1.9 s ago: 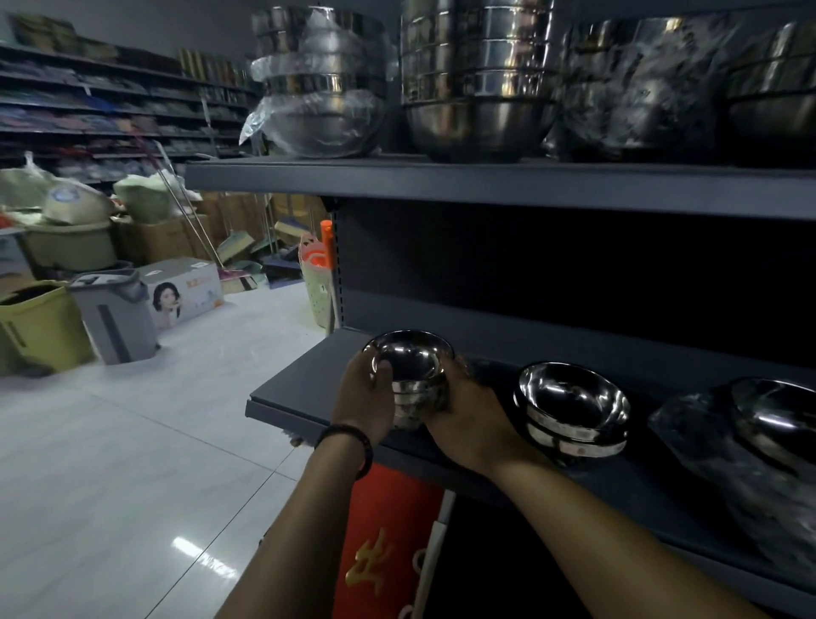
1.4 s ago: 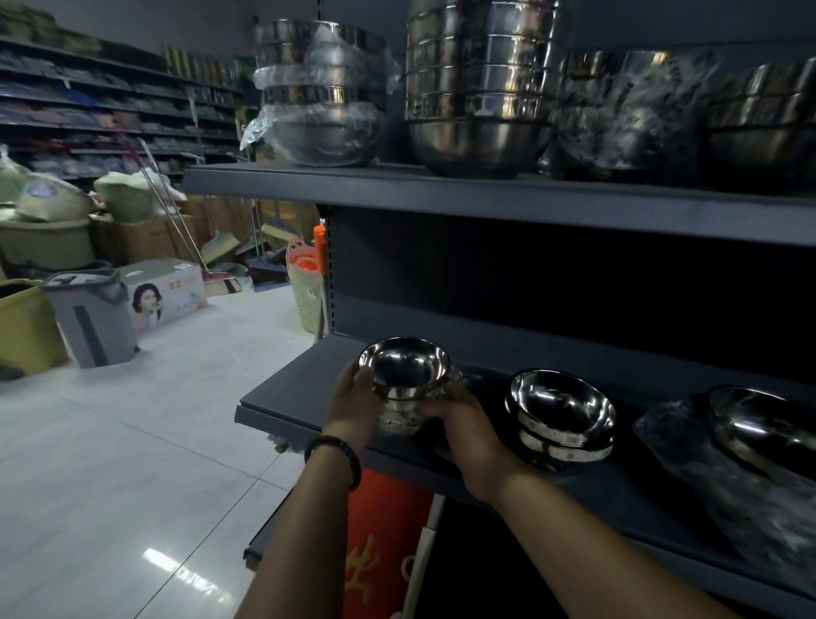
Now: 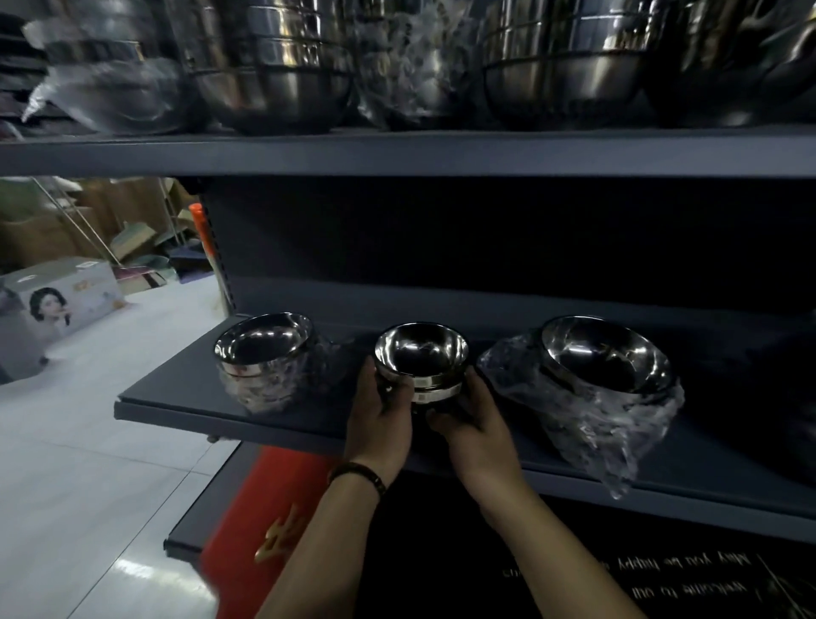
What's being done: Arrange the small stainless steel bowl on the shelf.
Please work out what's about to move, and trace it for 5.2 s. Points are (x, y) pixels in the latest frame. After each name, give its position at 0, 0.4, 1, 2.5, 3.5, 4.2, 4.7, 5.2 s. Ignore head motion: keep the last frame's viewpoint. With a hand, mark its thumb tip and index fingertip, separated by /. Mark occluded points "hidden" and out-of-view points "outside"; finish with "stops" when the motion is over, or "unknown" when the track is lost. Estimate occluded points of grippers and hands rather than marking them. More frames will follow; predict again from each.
small steel bowl with label: (422, 391) (408, 392) stops
small shiny steel bowl: (422, 356) (410, 357) (413, 355) (383, 320) (298, 314) (308, 301) (483, 289) (615, 327)
small polished steel bowl: (606, 359) (606, 359) (591, 354) (622, 303) (418, 327) (414, 350) (380, 346) (380, 346)
left hand: (405, 378)/(395, 350) (390, 395)/(368, 352) (403, 388)/(420, 378) (377, 358)/(392, 342) (295, 364)/(309, 339) (304, 355)/(320, 328) (465, 338)/(490, 323) (581, 357)/(621, 347)
right hand: (432, 421)/(439, 371) (434, 417)/(428, 391) (635, 412)/(614, 387) (668, 340)/(701, 330) (422, 373)/(429, 362) (444, 373)/(431, 341) (576, 322)/(572, 264) (692, 373)/(669, 333)

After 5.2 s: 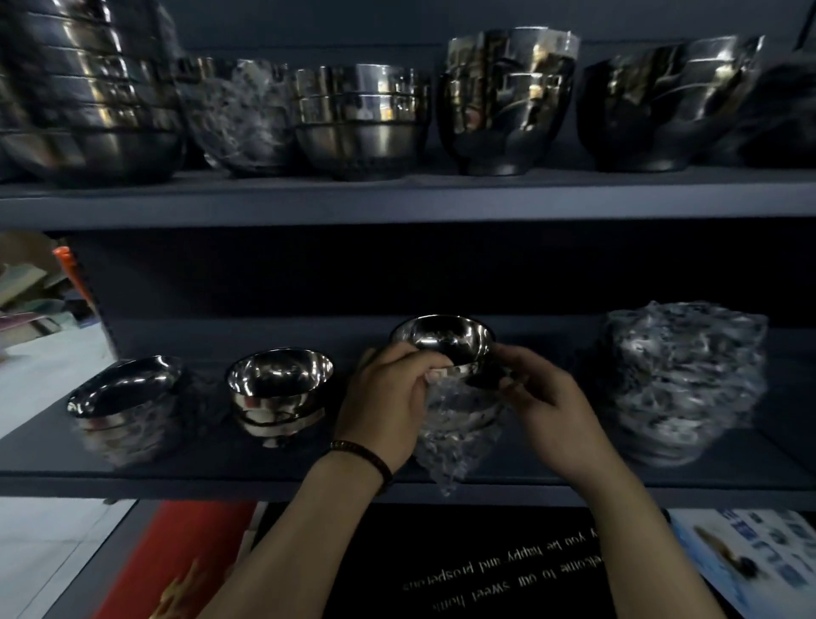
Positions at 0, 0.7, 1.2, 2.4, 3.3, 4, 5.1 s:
small shiny steel bowl: (442, 345) (453, 369) (441, 367) (697, 327) (699, 331) (675, 336) (588, 334)
tall plastic-wrapped bowl stack: (680, 380) (680, 380) (680, 380) (680, 380) (680, 380) (671, 406) (587, 403)
left hand: (416, 374)/(449, 362) (436, 391)/(404, 355) (454, 397)/(400, 363) (690, 329)/(652, 285) (656, 316)/(650, 312) (630, 355)/(630, 387) (385, 447)/(390, 446)
right hand: (502, 378)/(485, 345) (499, 400)/(486, 372) (463, 389)/(461, 384) (773, 351)/(776, 309) (769, 361)/(775, 323) (738, 399)/(714, 390) (496, 450)/(502, 434)

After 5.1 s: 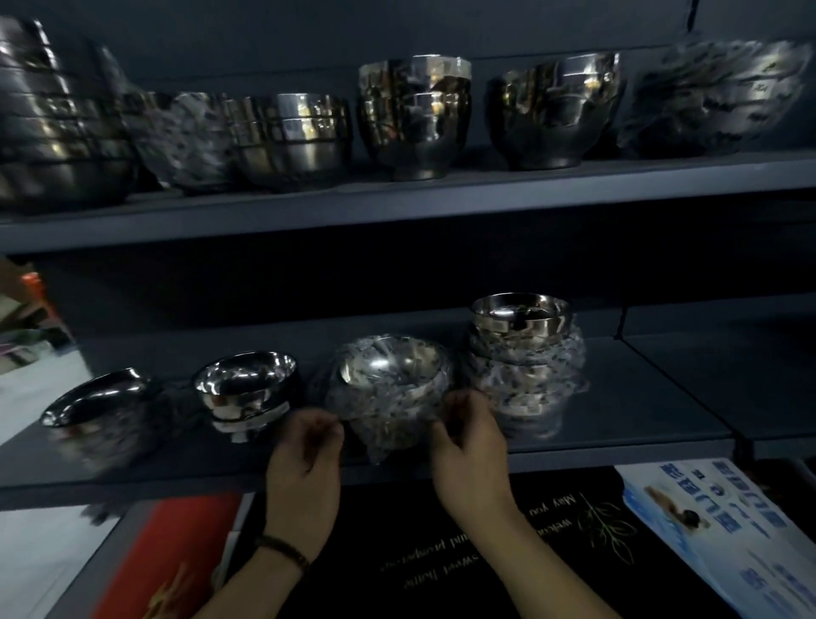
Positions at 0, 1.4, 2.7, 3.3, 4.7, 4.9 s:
small steel bowl with label: (251, 417) (259, 411) (199, 422) (187, 431) stops
small shiny steel bowl: (520, 318) (520, 318) (520, 318) (520, 318) (399, 330) (400, 329)
small polished steel bowl: (246, 383) (249, 380) (188, 389) stops
steel bowls in loose plastic bag: (389, 387) (325, 390) (275, 392) (287, 394) stops
tall plastic-wrapped bowl stack: (525, 380) (525, 380) (525, 380) (525, 380) (405, 396) (405, 394)
left hand: (337, 429)/(340, 426) (247, 418)/(228, 394) (200, 421)/(192, 418) (352, 433)/(345, 419) (409, 440)/(371, 397) (407, 445)/(372, 400)
right hand: (436, 423)/(440, 408) (349, 381)/(372, 376) (282, 397)/(335, 383) (443, 399)/(437, 406) (442, 381)/(437, 380) (444, 378)/(434, 380)

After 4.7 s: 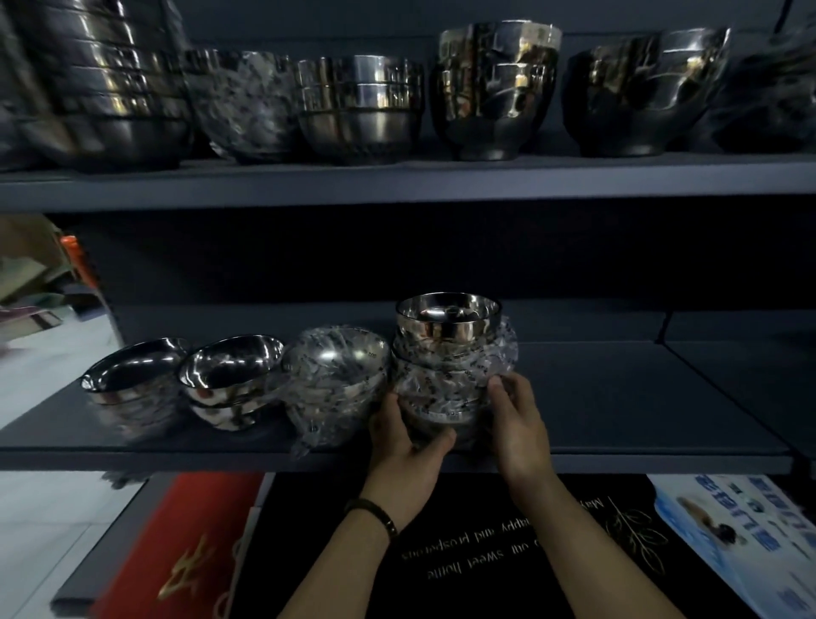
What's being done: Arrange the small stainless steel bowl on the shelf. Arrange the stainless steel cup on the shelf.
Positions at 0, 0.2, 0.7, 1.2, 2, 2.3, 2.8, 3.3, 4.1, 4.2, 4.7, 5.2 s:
tall plastic-wrapped bowl stack: (450, 387) (451, 385) (461, 373) stops
pair of shiny steel bowls: (644, 93) (644, 93) (644, 93) (644, 93) (705, 61) (728, 45) outside outside (731, 79) (723, 86) (756, 49) (703, 62)
steel bowls in printed wrap: (769, 102) (769, 102) (769, 102) (769, 102) (769, 102) (769, 102) (769, 102) (776, 110) outside outside outside outside
labelled steel bowl stack: (495, 89) (495, 89) (495, 89) (495, 89) (495, 89) (495, 89) (495, 89) (495, 89) (495, 89) (495, 89) (495, 89) (482, 77)
left hand: (458, 432)/(415, 385) (457, 438)/(416, 389) (472, 382)/(480, 351) (664, 27)/(654, 41) outside outside outside outside (797, 43)/(778, 35) (802, 34)/(773, 35) outside (405, 72)/(385, 56)
right hand: (493, 374)/(486, 372) (497, 372)/(485, 372) (638, 297)/(635, 291) outside outside outside/(805, 10) outside outside outside outside outside (534, 20)/outside

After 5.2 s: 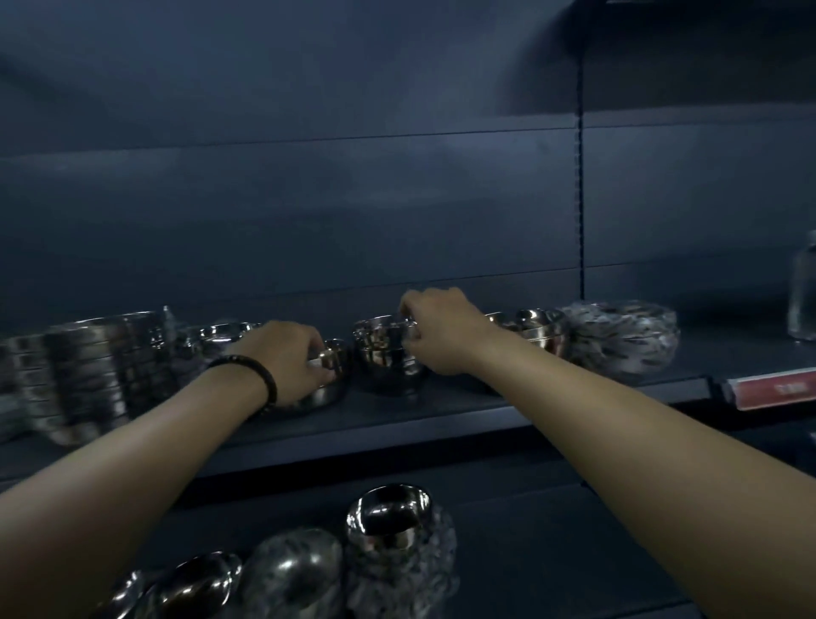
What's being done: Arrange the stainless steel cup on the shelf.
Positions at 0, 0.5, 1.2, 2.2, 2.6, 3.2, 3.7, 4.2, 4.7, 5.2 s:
labelled steel bowl stack: (389, 351) (395, 355) (402, 364) (380, 342) (380, 342) (380, 342) (380, 342) hidden hidden hidden
short brushed steel bowl stack: (319, 374) (322, 376) (329, 379) (306, 397) (306, 397) (306, 397) (306, 397) (306, 397) (306, 397) hidden
steel bowls in crinkled wrap: (214, 347) (214, 347) (214, 347) (233, 365) (224, 383) (217, 391) (192, 394) (192, 394) (192, 394) hidden
tall steel bowl stack: (96, 376) (96, 376) (96, 376) (96, 376) (96, 376) (96, 376) (87, 381) (82, 386) (69, 388) (58, 406)
left hand: (334, 370)/(321, 353) (331, 380)/(315, 385) (322, 359)/(315, 367) (140, 416)/(139, 398) (168, 423)/(141, 394) (190, 416)/(153, 397) (59, 415)/outside (71, 417)/(34, 384) (62, 425)/(34, 392) outside
right hand: (411, 338)/(409, 318) (411, 359)/(411, 341) (429, 365)/(435, 350) (243, 359)/(226, 368) (188, 386)/(199, 377) (154, 377)/(180, 382) (67, 334)/(88, 314) (53, 345)/(90, 353) (30, 349)/(68, 365) outside

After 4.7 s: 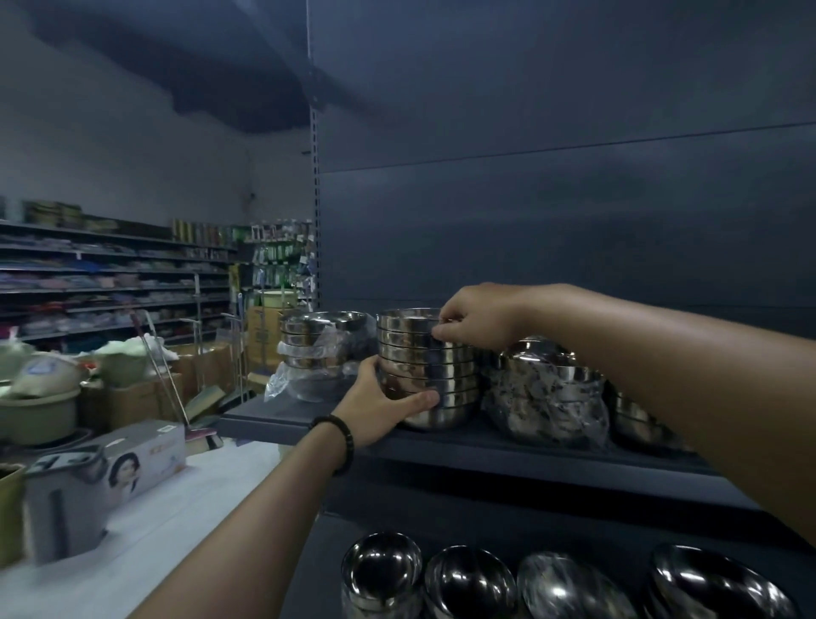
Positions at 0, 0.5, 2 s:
large bowls in clear wrap: (325, 355) (325, 356) (330, 373)
left hand: (436, 399)/(395, 364) (291, 359)/(268, 354) (288, 343)/(293, 373)
right hand: (430, 329)/(453, 347) (319, 320)/(330, 317) (294, 337)/(313, 331)

